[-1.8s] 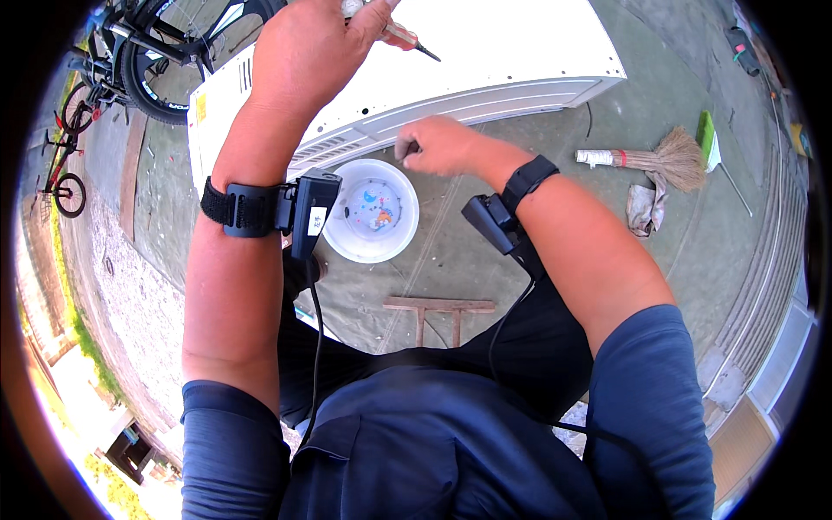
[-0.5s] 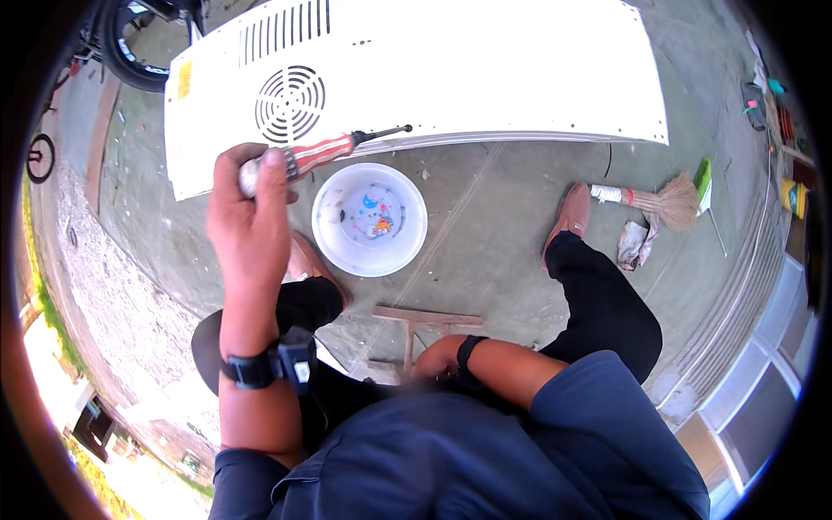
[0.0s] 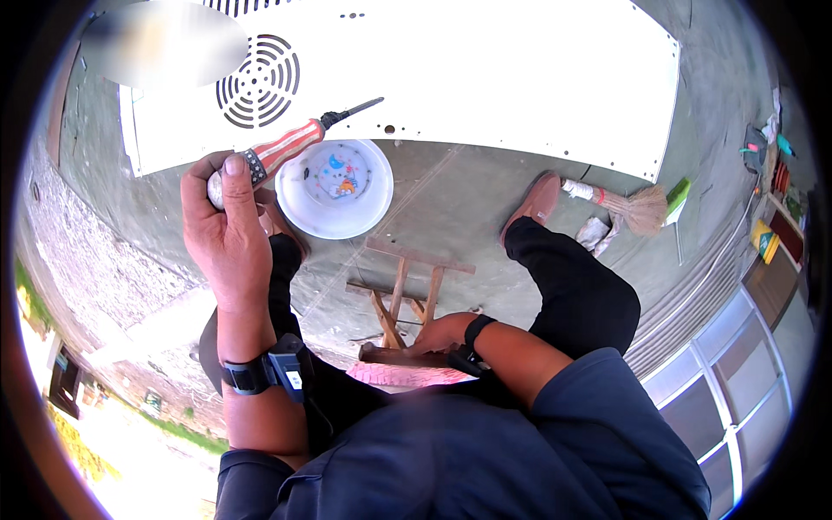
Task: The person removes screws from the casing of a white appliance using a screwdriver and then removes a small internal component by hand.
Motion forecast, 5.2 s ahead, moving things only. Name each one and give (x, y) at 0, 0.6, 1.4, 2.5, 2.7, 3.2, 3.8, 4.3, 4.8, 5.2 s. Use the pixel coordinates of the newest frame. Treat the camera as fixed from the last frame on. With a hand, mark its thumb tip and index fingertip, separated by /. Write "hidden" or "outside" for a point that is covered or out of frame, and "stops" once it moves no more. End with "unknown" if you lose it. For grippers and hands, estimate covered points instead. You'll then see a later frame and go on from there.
red and white striped screwdriver: (291, 144) (323, 129) (689, 197) (687, 188) (685, 185) (685, 176) (696, 185) (697, 191) (679, 168) (690, 173)
wooden folding stool with pink seat: (407, 318) (467, 276) stops
left hand: (226, 161)/(233, 157) (259, 160)/(247, 147) (691, 200)/(704, 168) (685, 190)/(696, 171) (683, 185)/(693, 167) (690, 173)/(697, 148) (694, 189)/(704, 175) (696, 197)/(707, 178) (693, 193)/(701, 180) (697, 198)/(708, 183)
right hand: (403, 356)/(421, 355) (449, 311)/(451, 302) (670, 130)/(663, 116) (617, 117)/(612, 113) (617, 118)/(613, 113) (616, 117)/(612, 114) (619, 119)/(614, 117) (619, 120)/(614, 119) (652, 166)/(652, 136) (662, 161)/(662, 145)

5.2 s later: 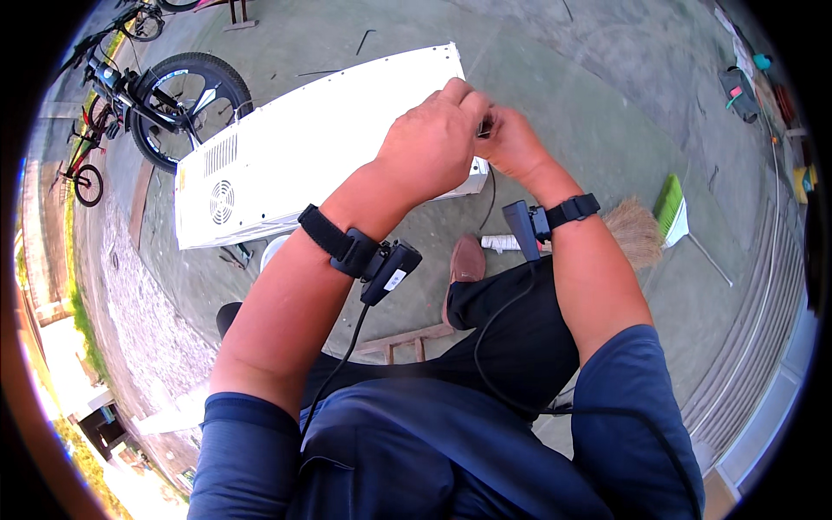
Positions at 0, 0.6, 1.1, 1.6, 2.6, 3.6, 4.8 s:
red and white striped screwdriver: (484, 126) (478, 123) (478, 130) (462, 121) (433, 131) (216, 247) (427, 163)
left hand: (481, 136)/(472, 112) (467, 140)/(470, 116) (476, 134)/(468, 112) (460, 136)/(454, 107) (432, 116)/(394, 113) (202, 247)/(199, 251) (409, 168)/(405, 147)
right hand: (458, 143)/(464, 131) (463, 152)/(465, 136) (461, 149)/(460, 133) (457, 152)/(459, 140) (483, 153)/(479, 142) (306, 177)/(303, 163) (471, 160)/(480, 147)

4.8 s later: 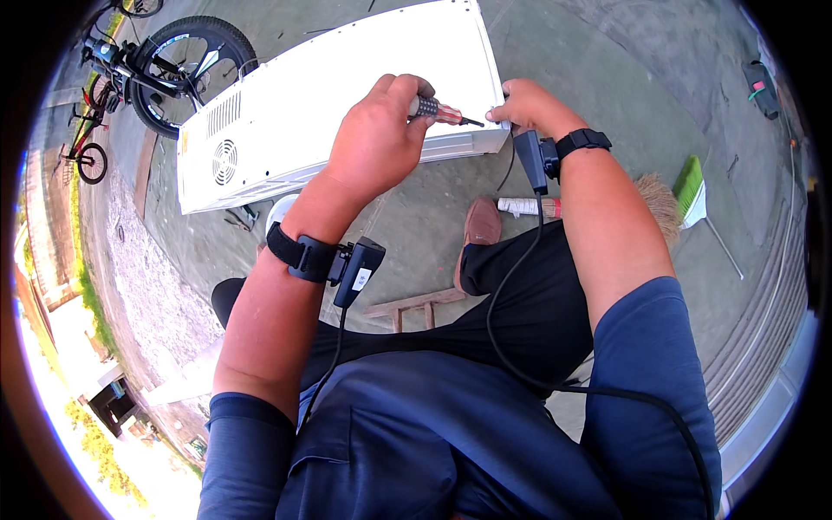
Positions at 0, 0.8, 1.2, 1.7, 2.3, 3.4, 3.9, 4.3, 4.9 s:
red and white striped screwdriver: (445, 113) (482, 99) (484, 95) (484, 96) (480, 98) (471, 98) (408, 102) (283, 167) (247, 197)
left hand: (425, 118)/(420, 95) (490, 105)/(476, 80) (489, 101)/(481, 64) (494, 102)/(488, 68) (492, 101)/(486, 63) (493, 100)/(470, 72) (400, 82)/(368, 88) (242, 150)/(248, 160) (227, 198)/(223, 197)
right hand: (489, 117)/(499, 105) (486, 115)/(500, 112) (487, 115)/(501, 111) (486, 116)/(501, 111) (485, 116)/(499, 111) (486, 118)/(499, 111) (473, 119)/(469, 101) (376, 152)/(375, 150) (356, 93)/(354, 77)

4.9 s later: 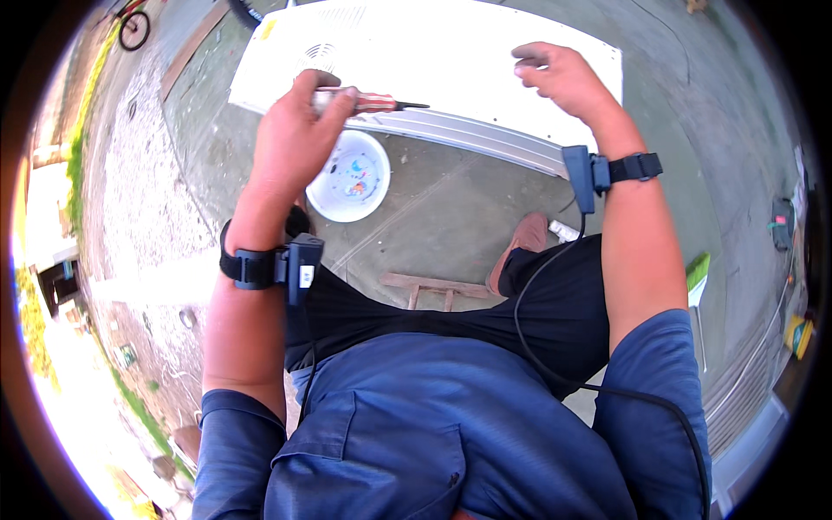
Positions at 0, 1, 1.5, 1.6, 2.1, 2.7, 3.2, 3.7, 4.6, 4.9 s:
red and white striped screwdriver: (370, 103) (539, 114) (545, 114) (549, 114) (560, 128) (559, 118) (564, 132) (556, 132) (556, 123) (558, 123)
left hand: (352, 91)/(335, 90) (526, 104)/(523, 88) (531, 104)/(535, 89) (536, 101)/(543, 87) (561, 112)/(559, 93) (558, 115)/(553, 93) (563, 139)/(562, 116) (552, 138)/(549, 116) (552, 129)/(553, 105) (558, 130)/(556, 104)
right hand: (515, 71)/(511, 55) (583, 141)/(599, 127) (583, 140)/(600, 127) (582, 141)/(597, 126) (581, 141)/(598, 127) (582, 142)/(598, 128) (575, 147)/(597, 128) stops

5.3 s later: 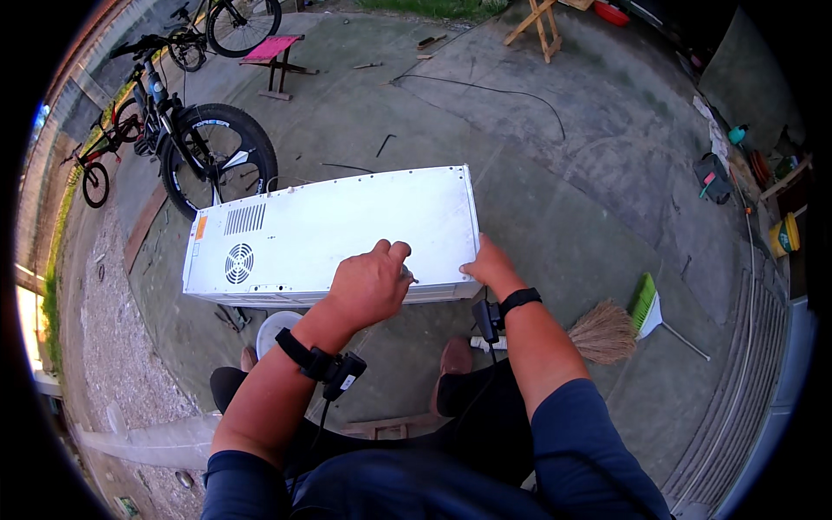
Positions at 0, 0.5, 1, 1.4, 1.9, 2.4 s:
red and white striped screwdriver: (406, 272) (407, 276) (405, 277) (401, 278) (394, 274) (366, 275)
left hand: (407, 278)/(400, 256) (408, 282)/(400, 259) (405, 281)/(398, 256) (401, 283)/(395, 262) (403, 278)/(381, 260) (367, 278)/(348, 253)
right hand: (461, 269)/(477, 238) (460, 268)/(477, 237) (460, 269)/(477, 236) (460, 268)/(477, 238) (459, 243)/(475, 215) (447, 204)/(456, 169)

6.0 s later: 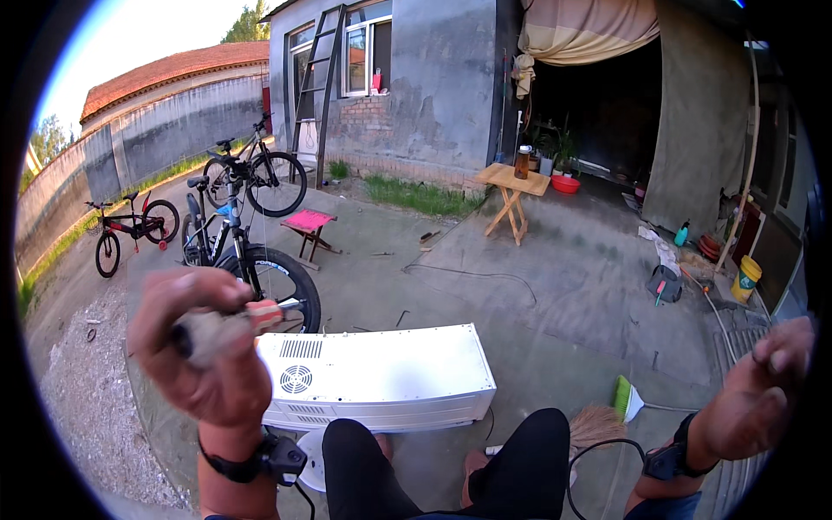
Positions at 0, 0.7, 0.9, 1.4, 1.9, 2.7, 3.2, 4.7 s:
red and white striped screwdriver: (247, 320) (405, 366) (429, 371) (462, 365) (442, 362) (386, 376) (385, 378) (393, 383)
left hand: (234, 333)/(190, 264) (402, 335)/(388, 337) (433, 351)/(421, 350) (473, 360)/(466, 351) (445, 364)/(446, 345) (385, 374)/(381, 361) (383, 374)/(377, 361) (391, 389)/(387, 372)

